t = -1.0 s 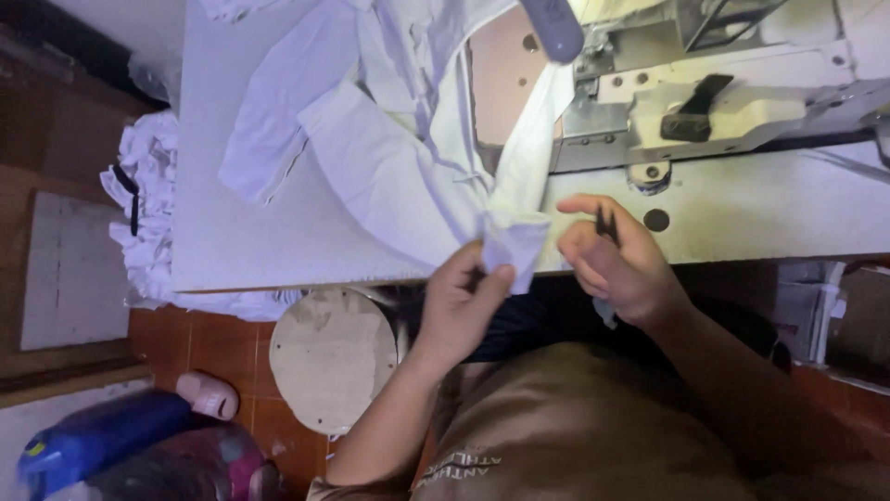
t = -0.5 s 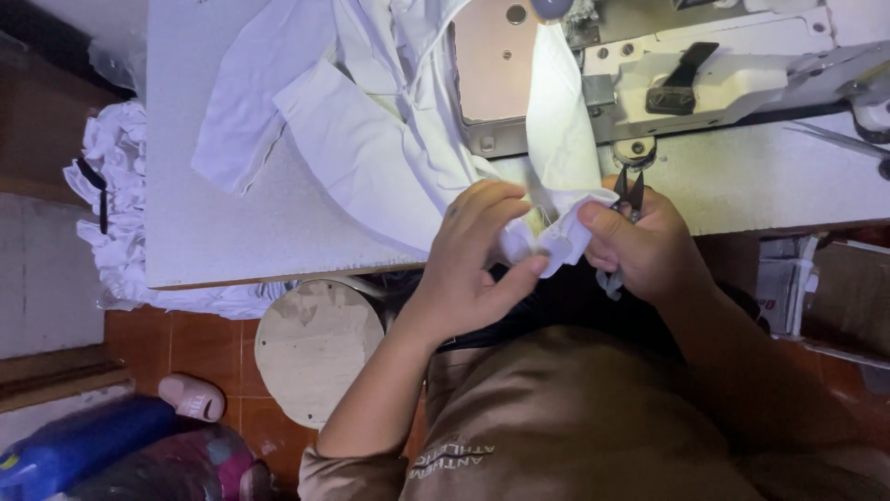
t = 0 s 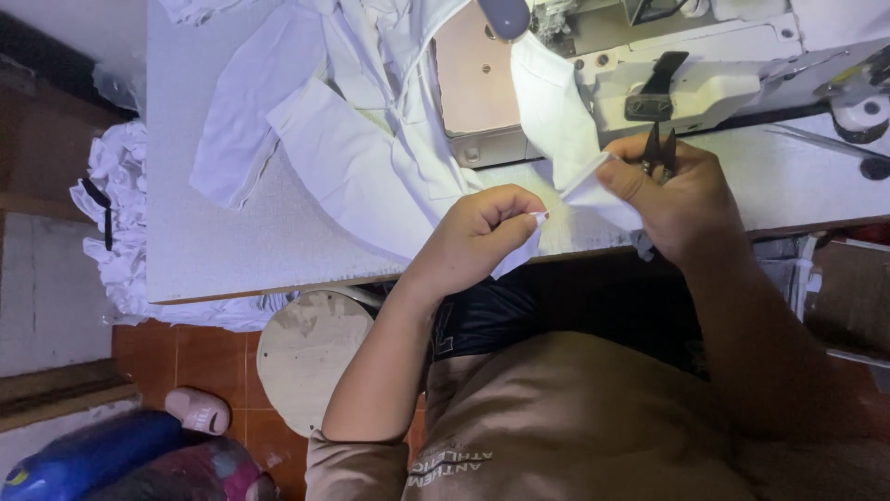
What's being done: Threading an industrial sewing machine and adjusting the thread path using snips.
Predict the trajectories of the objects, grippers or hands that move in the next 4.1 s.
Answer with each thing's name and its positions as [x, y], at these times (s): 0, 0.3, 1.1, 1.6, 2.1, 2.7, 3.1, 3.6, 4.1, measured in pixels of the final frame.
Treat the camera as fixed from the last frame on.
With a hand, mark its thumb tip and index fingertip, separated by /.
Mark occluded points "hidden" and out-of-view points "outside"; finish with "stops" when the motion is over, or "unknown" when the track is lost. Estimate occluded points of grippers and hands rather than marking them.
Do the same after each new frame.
white garment: [424, 167] [430, 159] [436, 181] [438, 188] [442, 188] [447, 188] stops
black thread snips: [656, 171] [635, 192] [614, 288] [604, 306] [609, 310] [608, 309] [605, 308] [631, 316] [637, 312]
left hand: [535, 219]/[542, 225] [582, 232]/[567, 209] [544, 278]/[554, 275] [557, 282]/[564, 296] [548, 277]/[555, 293] [561, 278]/[569, 289] [567, 281]/[573, 291] [554, 282]/[560, 294] [560, 290]/[563, 293]
right hand: [603, 170]/[604, 162] [584, 184]/[579, 173] [585, 279]/[577, 273] [566, 307]/[560, 299] [592, 321]/[600, 281] [593, 317]/[606, 285] [595, 320]/[601, 293] [600, 328]/[608, 287] [588, 322]/[583, 317]

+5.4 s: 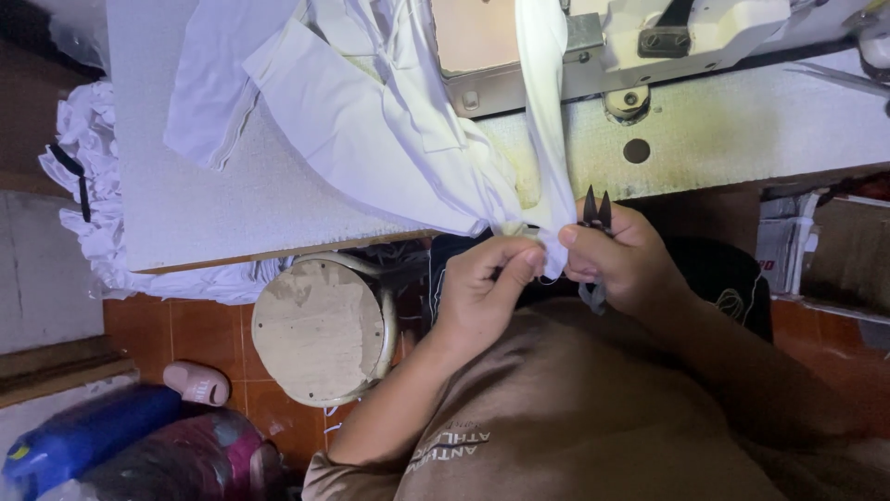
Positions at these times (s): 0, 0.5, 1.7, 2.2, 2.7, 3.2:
black thread snips: [595, 234] [598, 235] [596, 242] [612, 321] [573, 274] [620, 219]
left hand: [535, 250]/[542, 260] [571, 268]/[536, 242] [541, 259]/[550, 252] [548, 262]/[552, 277] [556, 277]/[553, 287] [551, 338]/[524, 347]
right hand: [561, 234]/[559, 244] [564, 239]/[561, 248] [572, 244]/[559, 261] [592, 283]/[576, 328] [579, 270]/[585, 321] [584, 217]/[596, 235]

